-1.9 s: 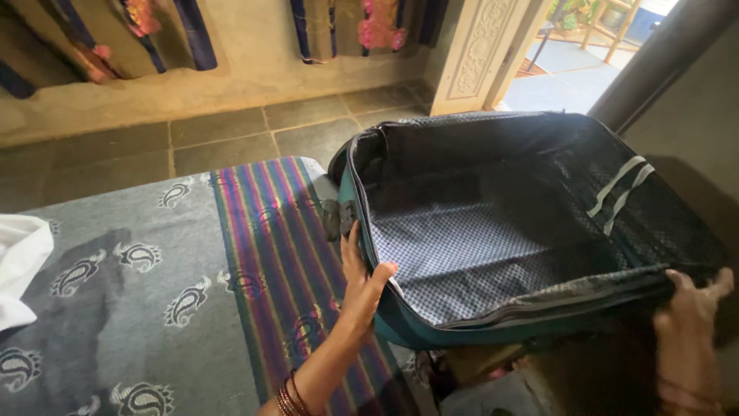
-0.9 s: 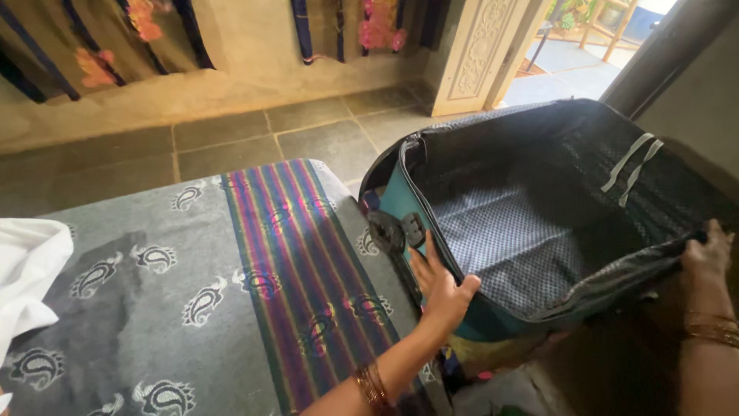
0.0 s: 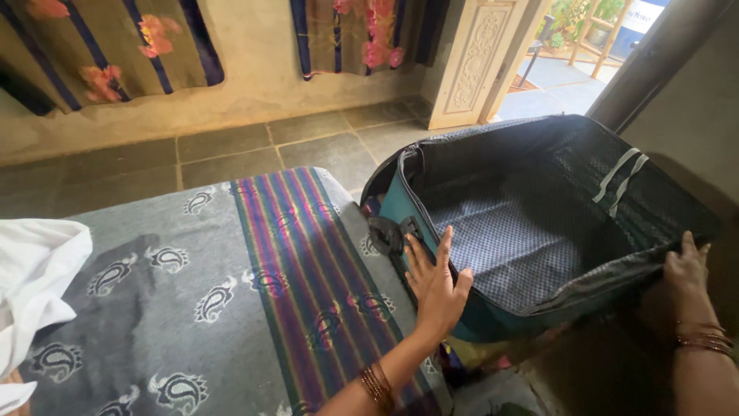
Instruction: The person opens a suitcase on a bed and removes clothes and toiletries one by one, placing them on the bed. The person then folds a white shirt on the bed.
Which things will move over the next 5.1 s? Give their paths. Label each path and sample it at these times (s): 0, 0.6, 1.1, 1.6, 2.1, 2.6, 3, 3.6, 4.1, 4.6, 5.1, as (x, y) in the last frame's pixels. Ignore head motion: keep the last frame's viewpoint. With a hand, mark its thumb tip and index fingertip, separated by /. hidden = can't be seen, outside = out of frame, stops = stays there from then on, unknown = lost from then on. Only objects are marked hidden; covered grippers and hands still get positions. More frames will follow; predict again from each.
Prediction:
teal suitcase: (540, 224) (543, 229) (549, 221) (541, 221) (558, 208) (528, 231) (526, 236) (522, 245) (539, 256) (529, 260) (529, 260)
left hand: (470, 272)/(445, 226) (473, 265)/(456, 255) (475, 255)/(429, 229) (468, 257)/(426, 223) (458, 198)/(422, 171) (406, 224)/(353, 205) (417, 246)/(361, 252) (402, 232)/(379, 232) (444, 233)/(383, 218) (429, 226)/(367, 210) (410, 208)/(375, 186)
right hand: (666, 240)/(691, 217) (600, 199)/(597, 187) (641, 228)/(629, 218) (654, 241)/(627, 227) (661, 272)/(663, 251) (546, 327)/(555, 295) (670, 232)/(725, 229) (688, 313)/(680, 295) (719, 266)/outside (660, 237)/(669, 219) (670, 263)/(681, 243)

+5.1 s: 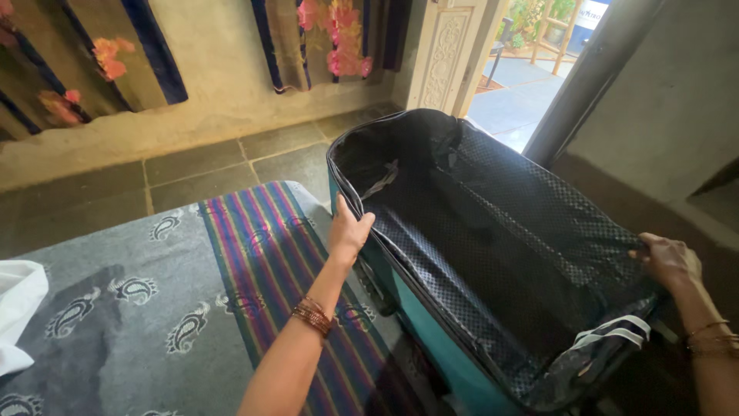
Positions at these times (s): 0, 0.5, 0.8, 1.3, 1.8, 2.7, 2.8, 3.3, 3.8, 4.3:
teal suitcase: (487, 260) (480, 268) (481, 271) (309, 385) stops
white long-sleeved shirt: (16, 310) (16, 310) (16, 310) (16, 310) (16, 310) (166, 282) (198, 284) (226, 286) (221, 283) (232, 295)
left hand: (372, 214)/(337, 193) (421, 250)/(413, 237) (422, 266)/(416, 258) (377, 287)/(367, 253) (194, 330)/(175, 313) (214, 325)/(220, 298) (259, 343)/(262, 306) (121, 358)/(88, 349) (56, 345)/(40, 321) (50, 393)/(11, 399)
right hand: (626, 251)/(635, 231) (618, 245)/(636, 233) (600, 253)/(625, 226) (467, 247)/(467, 215) (396, 292)/(396, 274) (292, 339)/(268, 317) (276, 329)/(268, 307) (276, 341)/(298, 304) (217, 371)/(214, 343) (391, 332)/(403, 315)

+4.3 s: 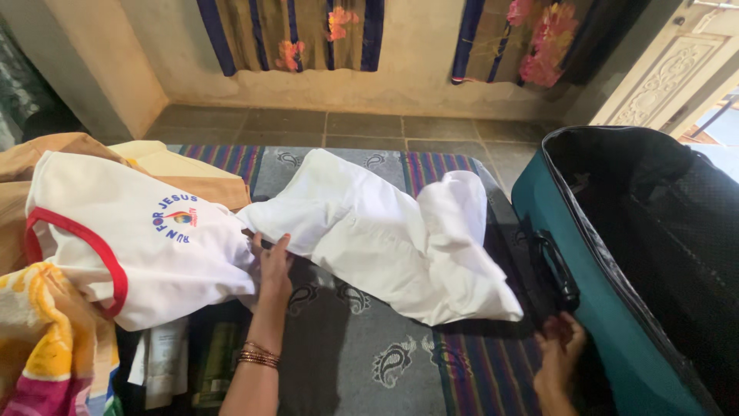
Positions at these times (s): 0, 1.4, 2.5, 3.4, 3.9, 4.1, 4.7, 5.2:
white long-sleeved shirt: (381, 237) (351, 225) (382, 221) (384, 234) (390, 240) (390, 238) (416, 213) (372, 111)
left hand: (288, 239)/(262, 234) (246, 221)/(241, 213) (299, 219)/(300, 206) (478, 299)/(488, 289) (324, 231)/(323, 223) (269, 219)/(249, 208) (105, 121)/(90, 123) (109, 50)/(105, 55)
right hand: (549, 317)/(563, 309) (490, 281)/(490, 272) (537, 166)/(534, 147) (479, 306)/(488, 289) (518, 314)/(522, 302) (525, 320)/(533, 321) (705, 237)/(688, 228) (678, 60)/(654, 61)

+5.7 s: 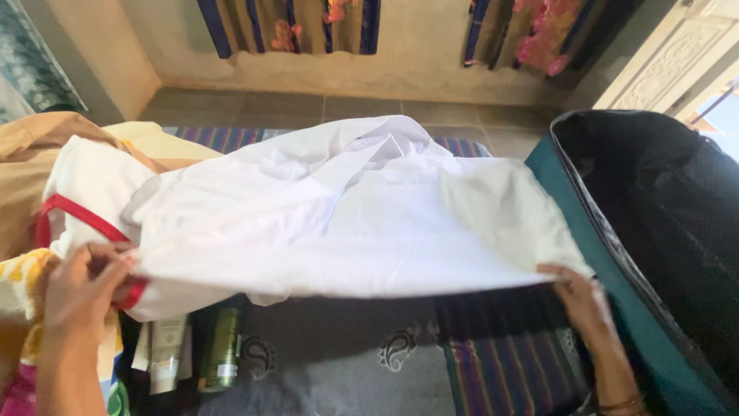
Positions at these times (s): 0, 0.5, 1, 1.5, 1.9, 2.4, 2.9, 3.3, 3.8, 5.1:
white long-sleeved shirt: (358, 220) (355, 242) (356, 242) (346, 245) (371, 240) (360, 237) (360, 241) (352, 241) stops
left hand: (131, 260)/(124, 262) (172, 283)/(152, 284) (344, 309)/(342, 284) (341, 319)/(328, 280) (315, 306)/(293, 270) (235, 293)/(234, 271) (324, 215)/(318, 205) (315, 170)/(315, 165) (354, 292)/(361, 285) (234, 310)/(247, 302)
right hand: (551, 279)/(539, 264) (541, 301)/(542, 294) (399, 314)/(390, 291) (503, 282)/(529, 260) (445, 295)/(459, 261) (479, 284)/(496, 255) (492, 281)/(505, 262) (500, 283)/(507, 270) (433, 255)/(425, 247) (544, 269)/(530, 267)

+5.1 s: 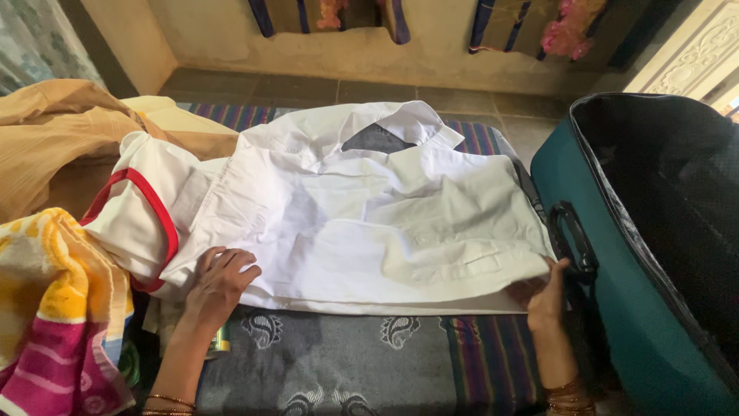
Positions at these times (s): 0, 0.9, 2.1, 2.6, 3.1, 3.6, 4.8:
white long-sleeved shirt: (364, 220) (362, 215) (370, 234) (367, 224) (365, 221) (361, 250) (359, 244)
left hand: (243, 280)/(256, 273) (338, 268)/(335, 234) (277, 135)/(264, 119) (264, 104)/(262, 101) (233, 137)/(236, 136) (204, 216)/(213, 216) (220, 157)/(213, 155)
right hand: (561, 264)/(546, 260) (410, 278)/(415, 248) (483, 165)/(471, 149) (471, 162)/(461, 151) (508, 194)/(504, 186) (520, 250)/(514, 245) (466, 198)/(471, 197)

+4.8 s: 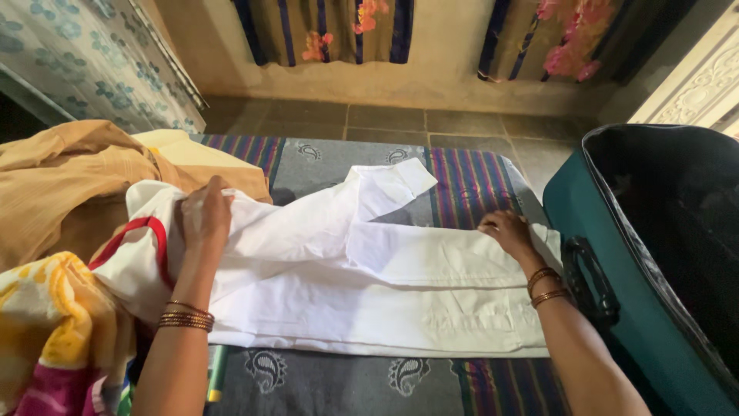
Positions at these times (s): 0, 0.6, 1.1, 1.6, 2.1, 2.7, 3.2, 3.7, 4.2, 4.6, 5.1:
white long-sleeved shirt: (369, 277) (376, 285) (378, 282) (375, 286) (381, 287) (383, 290) (383, 286) (381, 289) (382, 287) stops
left hand: (231, 192)/(225, 190) (327, 204)/(306, 193) (324, 308)/(335, 291) (260, 199)/(254, 187) (240, 190)/(234, 189) (244, 189)/(236, 188) (243, 187)/(237, 185) (313, 236)/(312, 212) (295, 251)/(275, 219) (309, 243)/(306, 235) (299, 256)/(289, 268)
right hand: (479, 227)/(483, 226) (433, 220)/(434, 216) (414, 222)/(408, 210) (411, 242)/(403, 237) (400, 225)/(404, 219) (320, 214)/(317, 191) (340, 231)/(346, 223) (333, 255)/(329, 229) (504, 252)/(526, 231) (422, 314)/(417, 292) (396, 326)/(381, 302)

